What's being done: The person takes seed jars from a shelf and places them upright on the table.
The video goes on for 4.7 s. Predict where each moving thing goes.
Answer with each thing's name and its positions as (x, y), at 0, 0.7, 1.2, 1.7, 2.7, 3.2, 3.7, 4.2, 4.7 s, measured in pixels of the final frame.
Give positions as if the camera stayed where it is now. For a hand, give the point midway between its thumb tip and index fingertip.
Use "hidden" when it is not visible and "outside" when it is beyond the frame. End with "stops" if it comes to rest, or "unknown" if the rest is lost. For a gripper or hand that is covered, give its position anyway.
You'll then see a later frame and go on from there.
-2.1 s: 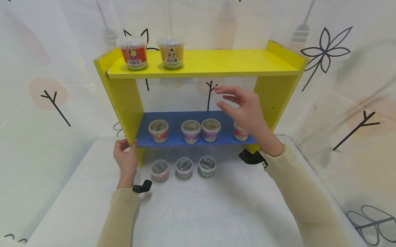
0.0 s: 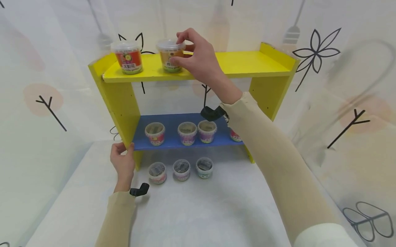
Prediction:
seed jar with yellow-orange label: (171, 56) (178, 58) (190, 60) (206, 72) (228, 123) (232, 143) (234, 154) (233, 159) (232, 162)
right hand: (180, 52) (188, 53) (199, 57) (216, 70) (239, 123) (241, 147) (243, 158) (242, 164) (240, 167)

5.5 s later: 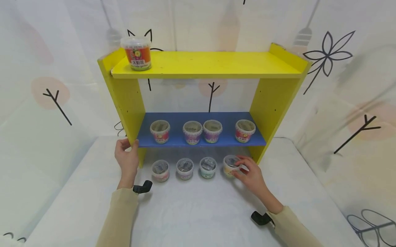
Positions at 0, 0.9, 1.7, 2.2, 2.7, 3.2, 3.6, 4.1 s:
right hand: (240, 169) (238, 171) (230, 159) (217, 131) (204, 94) (176, 64) (158, 51) (143, 49)

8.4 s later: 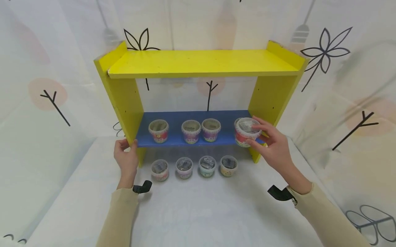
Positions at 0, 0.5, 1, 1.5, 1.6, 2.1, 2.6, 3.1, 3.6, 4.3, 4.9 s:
seed jar with red label: (247, 132) (258, 141) (260, 153) (256, 161) (254, 163) (252, 165) stops
right hand: (255, 134) (266, 143) (268, 155) (264, 164) (263, 165) (261, 168) (259, 168) (262, 165) (276, 150) (271, 137) (270, 133)

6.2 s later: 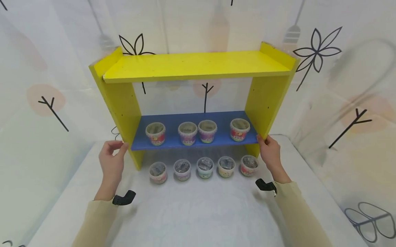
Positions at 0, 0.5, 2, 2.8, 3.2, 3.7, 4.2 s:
seed jar with red label: (156, 134) (156, 134) (156, 134) (161, 139) (170, 146) (187, 156) (205, 167)
left hand: (128, 142) (143, 136) (159, 131) (164, 136) (173, 142) (191, 153) (210, 164)

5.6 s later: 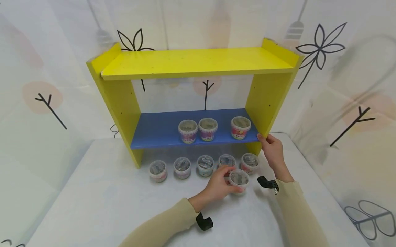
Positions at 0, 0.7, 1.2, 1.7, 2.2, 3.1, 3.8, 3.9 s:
left hand: (246, 179) (252, 183) (251, 182) (239, 172) (217, 153) (180, 137) (189, 128) (190, 127)

